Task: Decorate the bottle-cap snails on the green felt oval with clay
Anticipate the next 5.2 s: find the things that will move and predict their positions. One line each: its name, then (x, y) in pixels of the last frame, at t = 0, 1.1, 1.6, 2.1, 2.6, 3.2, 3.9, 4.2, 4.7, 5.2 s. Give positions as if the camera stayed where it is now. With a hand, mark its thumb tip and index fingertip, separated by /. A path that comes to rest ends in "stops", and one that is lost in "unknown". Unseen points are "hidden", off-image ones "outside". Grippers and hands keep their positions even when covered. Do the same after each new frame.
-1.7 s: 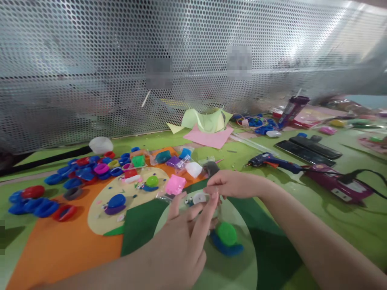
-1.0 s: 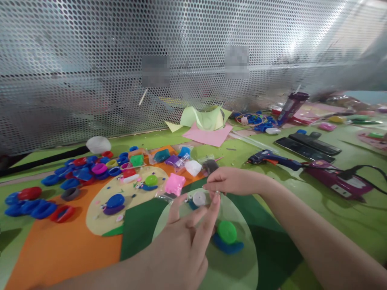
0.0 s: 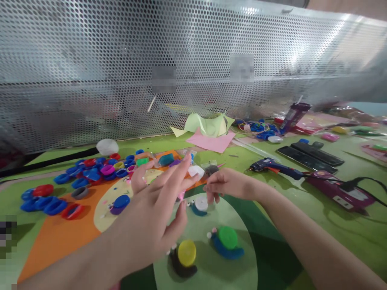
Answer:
left hand: (180, 199)/(191, 157) (151, 231)/(166, 218) (152, 224)/(165, 212) (148, 235)/(174, 210) (154, 231)/(170, 204) (155, 233)/(171, 209) (170, 242)/(167, 220) (169, 234)/(166, 216) (163, 215)/(168, 200) (174, 217)/(182, 200)
right hand: (202, 189)/(209, 201) (197, 197)/(188, 188) (197, 191)/(197, 189) (196, 193)/(197, 193) (187, 208)/(180, 207) (191, 207)/(184, 206) (174, 229)/(158, 211) (175, 227)/(159, 213) (191, 199)/(179, 187) (198, 191)/(190, 182)

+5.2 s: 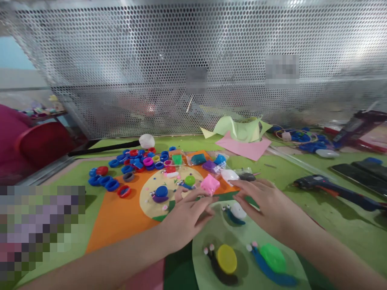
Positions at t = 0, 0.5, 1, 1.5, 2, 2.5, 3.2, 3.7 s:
left hand: (210, 217)/(220, 202) (208, 222)/(215, 193) (208, 227)/(222, 203) (208, 225)/(219, 201) (208, 226)/(216, 200) (209, 226)/(221, 203) (209, 226)/(221, 198) (208, 223)/(220, 197)
right hand: (240, 196)/(229, 185) (240, 194)/(232, 188) (240, 197)/(231, 188) (239, 197)/(232, 190) (239, 197)/(232, 190) (239, 199)/(232, 192) stops

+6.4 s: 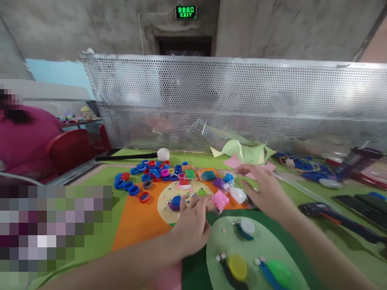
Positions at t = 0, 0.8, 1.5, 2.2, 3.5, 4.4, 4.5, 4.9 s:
black clay in clear plastic packet: (254, 201) (254, 199) (254, 196) (233, 202) (226, 210) (218, 212) (217, 210) (216, 203)
left hand: (203, 223)/(212, 200) (207, 222)/(216, 197) (211, 230)/(223, 206) (211, 221)/(223, 206) (208, 214)/(215, 196) (217, 218)/(217, 197) (214, 216)/(215, 197) (210, 205)/(209, 186)

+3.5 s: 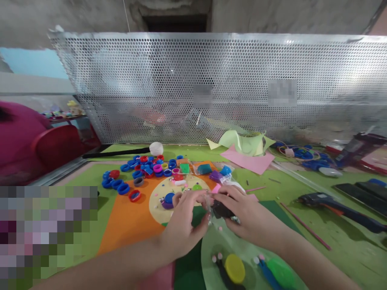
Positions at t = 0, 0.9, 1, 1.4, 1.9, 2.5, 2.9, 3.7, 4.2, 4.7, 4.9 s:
black clay in clear plastic packet: (221, 209) (213, 212) (212, 210) (210, 202) (223, 206) (223, 205) (222, 206) (229, 193) (246, 190) hidden hidden
tiny piece of black clay: hidden hidden hidden hidden hidden hidden hidden (202, 195) (205, 197) (217, 210) (215, 213)
left hand: (202, 214)/(209, 194) (211, 218)/(212, 196) (209, 216)/(209, 196) (204, 204)/(202, 184) (203, 205)/(200, 207) (202, 202)/(199, 175) (202, 202)/(197, 174) (200, 191)/(190, 174) (202, 195)/(194, 178) (213, 210)/(203, 185) (215, 213)/(201, 182)
right hand: (231, 216)/(211, 202) (216, 226)/(222, 228) (218, 222)/(220, 229) (224, 199)/(225, 208) (228, 210)/(218, 197) (228, 209)/(220, 198) (227, 210)/(219, 201) (232, 199)/(227, 188) (242, 190)/(243, 183) (220, 212)/(212, 208) (219, 215)/(210, 213)

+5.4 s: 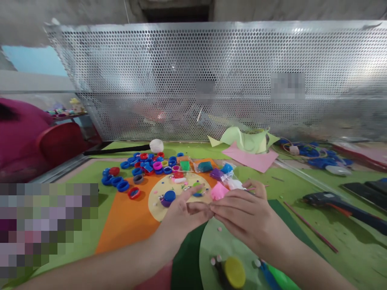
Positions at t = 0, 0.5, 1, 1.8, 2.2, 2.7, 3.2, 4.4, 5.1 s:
left hand: (216, 208)/(203, 185) (218, 212)/(207, 191) (217, 210)/(211, 192) (220, 214)/(215, 195) (216, 207)/(213, 196) (218, 210)/(212, 196) (214, 207)/(212, 197) (215, 207)/(211, 194) (213, 207)/(209, 191)
right hand: (222, 213)/(210, 212) (217, 210)/(213, 216) (221, 203)/(220, 208) (221, 200)/(220, 206) (220, 203)/(218, 211) (219, 211)/(219, 215) (218, 211)/(211, 211) (225, 210)/(217, 211) (220, 214)/(210, 212)

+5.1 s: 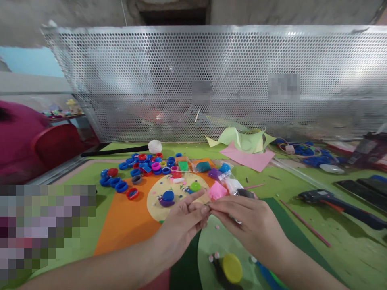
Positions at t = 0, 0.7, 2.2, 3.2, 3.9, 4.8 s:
right hand: (218, 212)/(207, 210) (218, 213)/(210, 213) (215, 211)/(205, 210) (220, 205)/(213, 204) (225, 196)/(217, 200) (229, 208)/(228, 216)

